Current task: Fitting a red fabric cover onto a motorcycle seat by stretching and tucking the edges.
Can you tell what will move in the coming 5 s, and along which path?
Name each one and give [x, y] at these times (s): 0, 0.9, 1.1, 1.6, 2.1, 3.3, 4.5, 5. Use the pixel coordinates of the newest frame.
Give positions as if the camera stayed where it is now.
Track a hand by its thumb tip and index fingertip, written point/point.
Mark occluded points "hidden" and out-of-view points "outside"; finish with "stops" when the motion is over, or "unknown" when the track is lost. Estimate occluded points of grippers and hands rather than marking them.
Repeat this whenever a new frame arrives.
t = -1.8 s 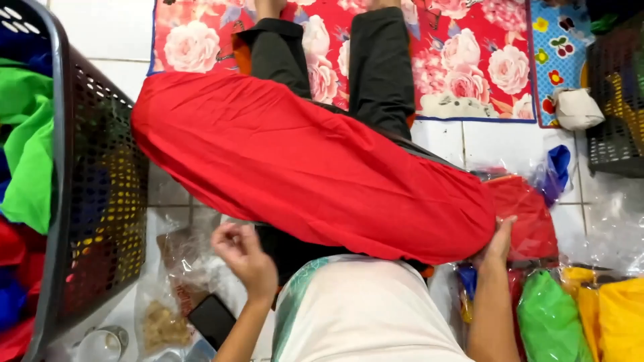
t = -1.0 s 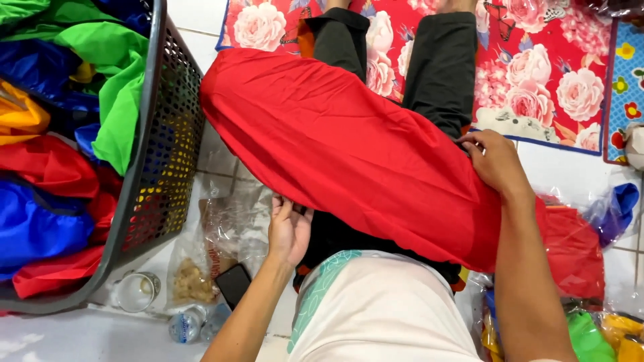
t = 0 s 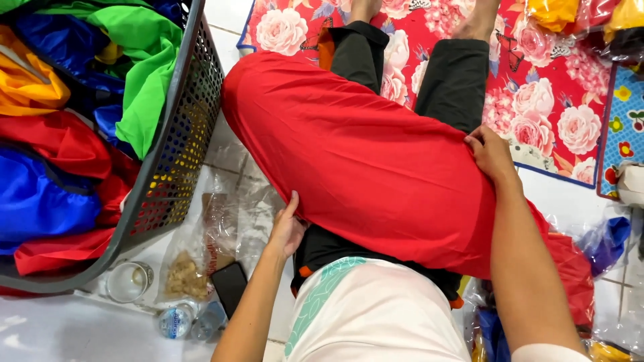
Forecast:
motorcycle seat with red fabric cover: [377, 173] [379, 195] [381, 200] [371, 180] [377, 179] [381, 182] [380, 178] [371, 176]
left hand: [297, 187]/[305, 192] [311, 234]/[324, 226] [314, 239]/[321, 232] [320, 232]/[318, 220] [326, 227]/[320, 212] [353, 103]/[356, 99] [359, 89]/[358, 94] [460, 121]/[452, 127]
right hand: [466, 139]/[468, 139] [472, 147]/[466, 156] [471, 144]/[468, 156] [459, 125]/[458, 135] [460, 121]/[460, 133] [488, 116]/[491, 135] [472, 125]/[466, 138] [465, 124]/[457, 141]

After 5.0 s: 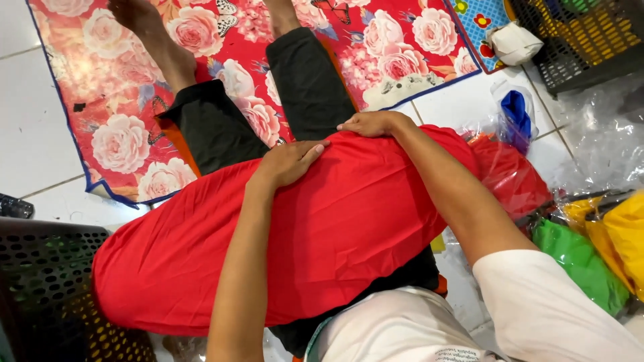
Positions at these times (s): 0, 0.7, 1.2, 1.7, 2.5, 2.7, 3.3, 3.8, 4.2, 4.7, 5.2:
motorcycle seat with red fabric cover: [292, 231] [307, 215] [299, 213] [293, 219] [289, 222] [290, 223] [283, 227] [282, 230] [287, 226] [291, 227] [287, 235]
yellow sponge: [438, 243] [438, 243] [447, 226] [354, 147] [432, 141] [449, 139] [460, 159] [463, 173] [426, 134] [353, 148] [395, 165]
left hand: [320, 144]/[323, 146] [326, 144]/[308, 149] [323, 141]/[305, 146] [319, 140]/[304, 144] [314, 141]/[303, 145] [316, 140]/[305, 144] [316, 139]/[305, 143] [311, 140]/[303, 145] [300, 143]/[300, 149] [297, 144]/[286, 152] [291, 144]/[282, 156]
right hand: [339, 123]/[346, 138] [483, 204]/[480, 220] [450, 234]/[458, 223] [355, 155]/[354, 137] [466, 116]/[469, 112] [437, 135]/[446, 117] [450, 160]/[462, 142] [461, 171]/[467, 166] [425, 131]/[429, 113] [359, 147]/[355, 133] [400, 167]/[398, 145]

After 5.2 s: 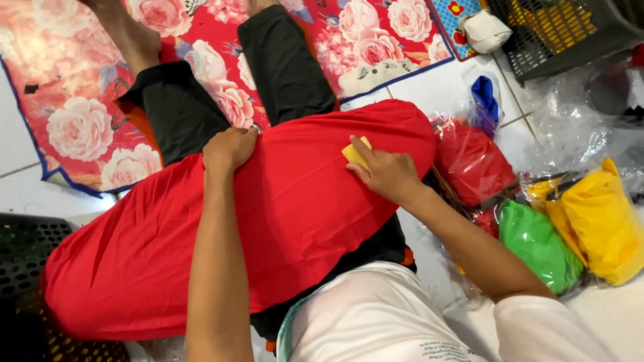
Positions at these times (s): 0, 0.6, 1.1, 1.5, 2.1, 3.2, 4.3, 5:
motorcycle seat with red fabric cover: [250, 221] [250, 220] [252, 217] [255, 218] [253, 224] [258, 234] [284, 214] [284, 213]
yellow sponge: [356, 152] [384, 200] [317, 256] [448, 160] [367, 190] [214, 256] [49, 320] [26, 292]
left hand: [252, 128]/[245, 139] [253, 130]/[250, 135] [251, 128]/[250, 126] [254, 127]/[249, 120] [253, 130]/[254, 122] [222, 258]/[205, 253] [40, 315]/[30, 323] [28, 296]/[24, 287]
right hand: [362, 154]/[361, 131] [395, 203]/[393, 194] [329, 256]/[326, 227] [440, 161]/[455, 142] [355, 195]/[362, 172] [333, 223]/[330, 198] [315, 199]/[316, 192] [326, 197]/[325, 190]

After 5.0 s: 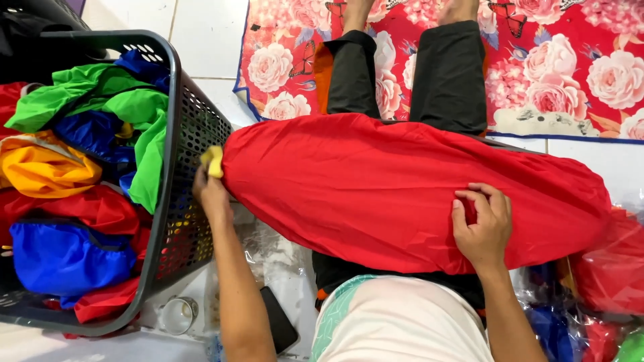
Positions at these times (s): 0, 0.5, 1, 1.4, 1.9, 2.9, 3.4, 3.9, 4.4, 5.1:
yellow sponge: [212, 162] [244, 206] [227, 203] [376, 151] [291, 109] [221, 178] [261, 249] [406, 212] [610, 189] [554, 149]
left hand: [213, 165]/[212, 158] [239, 198]/[239, 197] [229, 202]/[221, 206] [371, 143]/[360, 140] [283, 100]/[272, 102] [215, 175]/[210, 183] [262, 240]/[253, 242] [378, 206]/[375, 192] [365, 184]/[356, 163] [364, 160]/[348, 133]
right hand: [454, 200]/[456, 193] [457, 201]/[458, 195] [462, 205]/[463, 197] [462, 197]/[461, 191] [452, 198]/[451, 192] [463, 199]/[464, 191] [463, 201]/[464, 193] [419, 213]/[417, 190] [612, 186]/[640, 172] [565, 151]/[567, 141]

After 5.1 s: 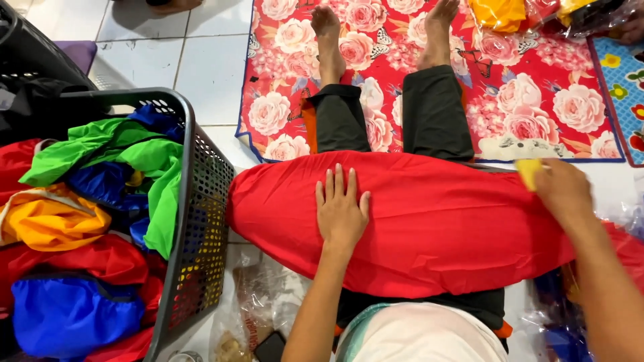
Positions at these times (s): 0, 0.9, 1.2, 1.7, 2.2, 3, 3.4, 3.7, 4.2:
motorcycle seat with red fabric cover: [404, 223] [410, 221] [410, 222] [413, 224] [414, 224] [413, 223] [414, 224] [414, 223] [425, 230]
yellow sponge: [530, 174] [523, 219] [543, 227] [607, 255] [437, 272] [564, 242] [532, 249] [622, 242] [442, 246]
left hand: [367, 194]/[349, 171] [362, 192]/[346, 170] [362, 191]/[346, 170] [362, 193]/[345, 170] [359, 193]/[342, 171] [360, 193]/[344, 170] [362, 193]/[345, 170] [361, 191]/[345, 168] [394, 229]/[388, 214]
right hand: [540, 175]/[540, 166] [524, 225]/[532, 209] [550, 235]/[581, 217] [604, 253]/[618, 248] [444, 279]/[450, 253] [564, 242]/[575, 237] [555, 252]/[568, 245] [627, 245]/[633, 245] [446, 252]/[454, 237]

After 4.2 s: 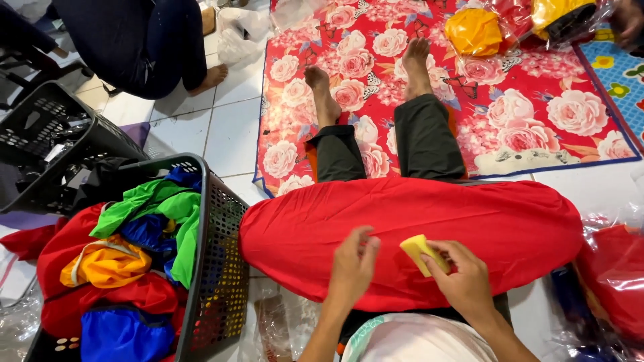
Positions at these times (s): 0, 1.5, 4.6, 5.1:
motorcycle seat with red fabric cover: [409, 241] [409, 241] [442, 241] [442, 234]
yellow sponge: [423, 254] [258, 287] [260, 288] [266, 293]
left hand: [372, 240]/[368, 228] [257, 289]/[258, 286] [255, 276]/[266, 274] [260, 279]/[272, 285]
right hand: [427, 260]/[433, 245] [483, 228]/[490, 217] unknown

